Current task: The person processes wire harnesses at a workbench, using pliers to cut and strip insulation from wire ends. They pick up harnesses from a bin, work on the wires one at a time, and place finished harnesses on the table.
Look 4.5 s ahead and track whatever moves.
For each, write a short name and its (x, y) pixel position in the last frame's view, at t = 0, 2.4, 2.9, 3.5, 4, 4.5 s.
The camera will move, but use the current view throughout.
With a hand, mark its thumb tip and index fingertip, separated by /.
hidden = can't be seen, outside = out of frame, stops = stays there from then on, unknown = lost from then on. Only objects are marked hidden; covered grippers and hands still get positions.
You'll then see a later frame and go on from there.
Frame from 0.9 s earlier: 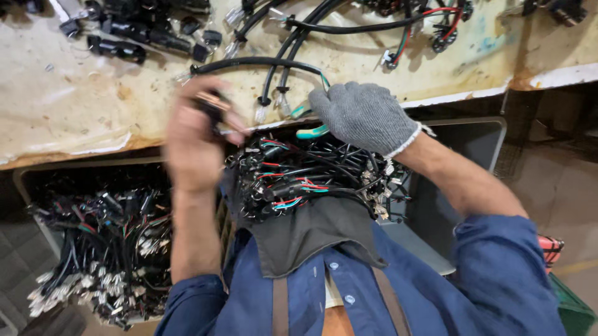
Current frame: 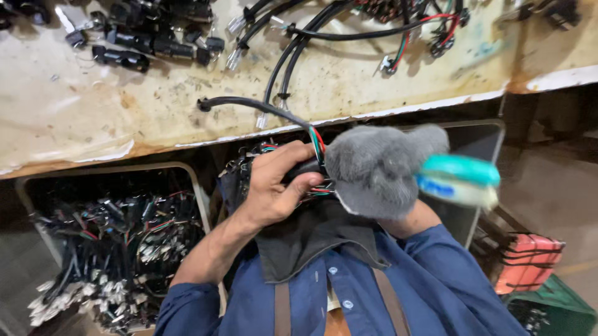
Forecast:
teal-handled pliers: (439, 179) hidden (505, 143) (367, 70) (357, 80) (331, 124)
black ignition lock: (120, 58) (115, 68) (124, 61) (94, 88) (241, 161) (278, 146)
bunch of black wire harnesses: hidden hidden (431, 84) (316, 46) hidden hidden
black wire harness: hidden hidden hidden hidden (306, 56) (290, 71)
left hand: (323, 177)/(324, 146) (164, 50)/(126, 26) (161, 67)/(128, 47) (116, 93)/(105, 75) (251, 159)/(255, 144) (295, 156)/(296, 130)
right hand: (334, 164)/(340, 159) outside (500, 114)/(487, 103) (347, 72)/(343, 75) (346, 73)/(349, 47) (344, 116)/(345, 103)

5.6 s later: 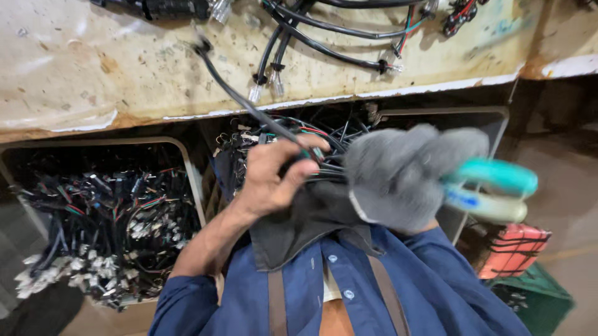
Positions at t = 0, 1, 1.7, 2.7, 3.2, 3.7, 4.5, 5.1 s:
teal-handled pliers: (472, 187) (404, 70) (332, 189) (354, 119) (369, 69) (338, 74) (389, 131) (494, 118)
black ignition lock: hidden (181, 28) (309, 141) (278, 165) hidden hidden hidden hidden
black wire harness: hidden (339, 25) (346, 72) (341, 177) hidden hidden hidden hidden
black ignition lock: hidden hidden hidden hidden hidden hidden (294, 140) (303, 154)
black wire harness: hidden hidden hidden hidden (329, 11) (322, 13) (276, 48) (264, 67)
left hand: (312, 164)/(313, 147) (202, 53)/(168, 23) (315, 148)/(323, 126) (288, 203)/(288, 174) unknown
right hand: (345, 148)/(354, 144) (402, 72)/(421, 61) (337, 166)/(328, 155) unknown

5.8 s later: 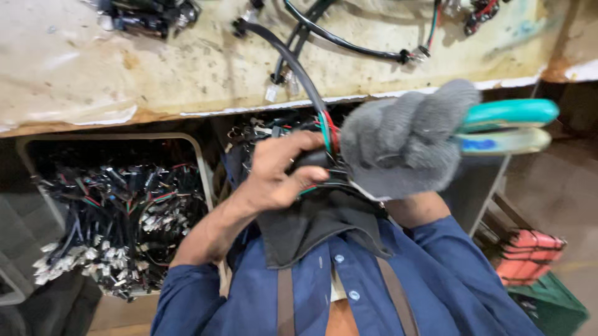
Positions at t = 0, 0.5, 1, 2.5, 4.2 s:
teal-handled pliers: (486, 129) (340, 62) (391, 85) (517, 161) hidden
black ignition lock: hidden hidden (127, 4) (316, 134) hidden
black wire harness: hidden hidden (322, 23) (253, 104) hidden
left hand: (332, 176)/(332, 138) (284, 158)/(295, 120) outside (324, 139)/(330, 127) (238, 97)/(221, 53)
right hand: (349, 120)/(357, 112) (342, 53)/(346, 32) (351, 96)/(355, 76) (356, 148)/(361, 127) unknown

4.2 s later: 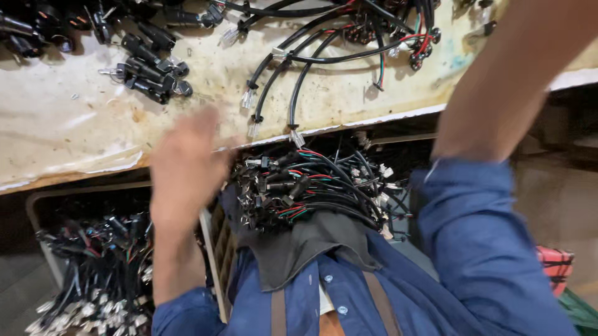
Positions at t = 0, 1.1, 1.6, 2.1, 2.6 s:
teal-handled pliers: hidden (349, 141) (332, 131) (348, 103) (334, 203)
black ignition lock: (148, 89) (163, 126) (306, 175) (292, 169) (296, 172)
black wire harness: hidden (280, 100) (269, 102) (257, 88) (255, 116)
left hand: (231, 140)/(214, 105) (192, 136)/(166, 122) (319, 188)/(323, 164) (301, 179)/(309, 159) (313, 178)/(315, 157)

